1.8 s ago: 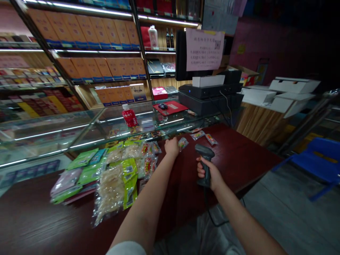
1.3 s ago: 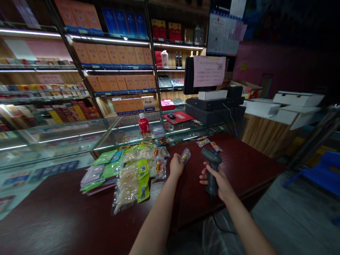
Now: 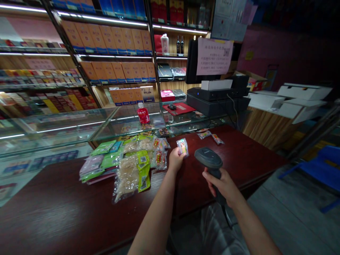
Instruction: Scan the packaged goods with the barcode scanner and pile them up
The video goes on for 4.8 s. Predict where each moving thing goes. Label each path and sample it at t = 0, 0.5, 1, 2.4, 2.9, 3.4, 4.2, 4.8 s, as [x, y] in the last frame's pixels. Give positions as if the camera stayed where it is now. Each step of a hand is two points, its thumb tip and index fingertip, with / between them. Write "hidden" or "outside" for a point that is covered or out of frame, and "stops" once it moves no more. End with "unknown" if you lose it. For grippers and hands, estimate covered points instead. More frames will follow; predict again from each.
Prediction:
black handheld barcode scanner: [212, 169] [213, 169] [215, 167] [207, 169] [206, 168] [206, 168] [201, 170] [202, 170]
small clear snack packet: [183, 147] [183, 148] [182, 151] [180, 153] [181, 154] [180, 156] stops
left hand: [185, 154]/[183, 153] [186, 155]/[184, 148] [185, 151]/[183, 150] [183, 152]/[182, 148] [184, 152]/[183, 148] [181, 148]/[180, 151] [174, 146]/[175, 152] [174, 145]/[175, 152]
right hand: [202, 172]/[206, 174] [202, 173]/[207, 176] [204, 169]/[207, 171] [197, 172]/[200, 173] [196, 171]/[200, 172] [197, 170]/[200, 172] [191, 174]/[195, 174] [192, 173]/[196, 175]

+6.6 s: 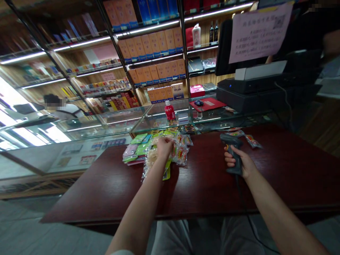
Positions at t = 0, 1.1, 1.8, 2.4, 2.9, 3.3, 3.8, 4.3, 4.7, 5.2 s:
black handheld barcode scanner: [233, 150] [238, 151] [267, 145] [260, 148] [235, 154] [227, 154] [228, 159] [229, 160] [230, 159] [245, 168]
small clear snack packet: [172, 148] [181, 143] hidden hidden hidden hidden hidden hidden hidden hidden
small clear snack packet: [237, 134] [237, 134] [238, 131] [221, 143] [200, 149] [195, 150] stops
left hand: [173, 142]/[173, 144] [183, 140]/[184, 139] [235, 136]/[236, 133] [220, 146]/[217, 143] [202, 153]/[198, 150] [199, 151]/[195, 152] [202, 152]/[194, 143] stops
right hand: [227, 148]/[226, 150] [230, 148]/[231, 149] [258, 140]/[261, 142] [251, 143]/[254, 145] [228, 153]/[226, 153] [224, 153]/[217, 152] [223, 162]/[221, 161] [223, 163]/[222, 163] [225, 162]/[223, 162] [236, 171]/[234, 171]

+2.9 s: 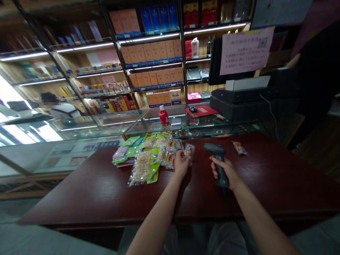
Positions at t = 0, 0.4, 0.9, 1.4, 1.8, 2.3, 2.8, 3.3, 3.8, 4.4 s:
black handheld barcode scanner: [218, 159] [211, 159] [211, 163] [212, 164] [213, 163] [222, 172] [216, 171] [212, 172] [213, 174] [207, 166]
left hand: [190, 158]/[187, 154] [188, 155]/[183, 157] [190, 156]/[184, 148] [190, 157]/[186, 150] [189, 158]/[185, 148] [190, 156]/[185, 148] [189, 157]/[185, 148] [189, 158]/[185, 149] stops
right hand: [212, 158]/[211, 158] [208, 158]/[202, 157] [206, 166]/[205, 165] [206, 167]/[206, 167] [207, 166]/[207, 166] [214, 175]/[214, 174] [207, 173]/[208, 171] [203, 172]/[206, 176] [203, 174]/[206, 177] [198, 162]/[200, 167]

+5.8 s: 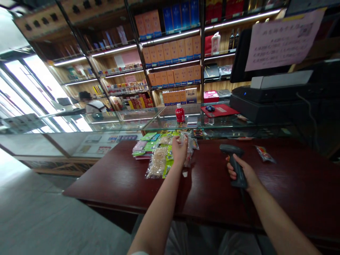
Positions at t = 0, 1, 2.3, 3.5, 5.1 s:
small clear snack packet: [184, 140] [196, 145] hidden hidden hidden
small clear snack packet with orange filling: [265, 154] [265, 154] [245, 145] [204, 151] hidden
left hand: [187, 141]/[181, 138] [209, 148]/[209, 145] [247, 147]/[242, 139] [203, 151]/[200, 149] unknown
right hand: [231, 155]/[227, 160] [237, 153]/[233, 156] unknown

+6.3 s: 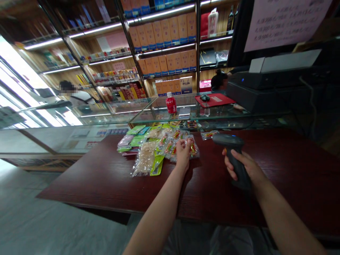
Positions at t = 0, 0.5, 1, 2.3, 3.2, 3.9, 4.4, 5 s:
black handheld barcode scanner: [234, 154] [234, 154] [237, 152] [239, 149] [233, 154] [235, 155] [235, 155] [243, 150]
small clear snack packet with orange filling: [191, 147] [170, 133] [167, 130] hidden hidden hidden hidden hidden
small clear snack packet: [209, 135] [209, 135] [209, 135] [210, 146] [198, 144] [198, 143] stops
left hand: [191, 140]/[187, 142] [175, 133]/[166, 128] [169, 126]/[166, 125] [207, 148]/[202, 144] [202, 145]/[198, 136] [201, 145]/[198, 137] [203, 146]/[200, 136] [204, 144]/[197, 139]
right hand: [230, 151]/[225, 154] [230, 149]/[226, 153] [233, 147]/[228, 150] [235, 143]/[231, 147] [229, 154]/[226, 155] [229, 153]/[226, 156] [230, 153]/[227, 156] [238, 145]/[233, 148]

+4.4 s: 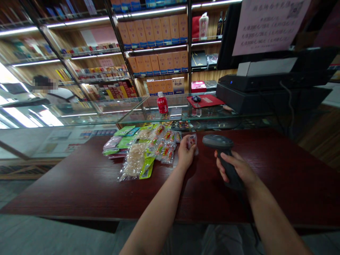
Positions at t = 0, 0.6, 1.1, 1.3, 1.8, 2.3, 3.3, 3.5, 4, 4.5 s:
black handheld barcode scanner: [224, 155] [232, 151] [231, 153] [230, 153] [229, 153] [227, 153] [222, 157] [221, 158] stops
small clear snack packet: [191, 144] [191, 143] [162, 133] [141, 138] [141, 141] [141, 140] hidden hidden hidden hidden
left hand: [194, 146]/[192, 137] [196, 145]/[188, 141] [167, 135]/[162, 131] [146, 137]/[139, 133] [147, 139]/[144, 140] [154, 139]/[153, 134] [150, 144]/[146, 138] [150, 145]/[147, 140] [152, 141]/[148, 139] [164, 131]/[157, 130]
right hand: [219, 154]/[217, 156] [227, 145]/[223, 148] [226, 147]/[223, 150] [225, 147]/[222, 150] [223, 147]/[221, 151] [222, 149]/[219, 151] [218, 155]/[217, 157] [217, 155]/[216, 157] [215, 153]/[213, 155] [215, 151]/[213, 154]

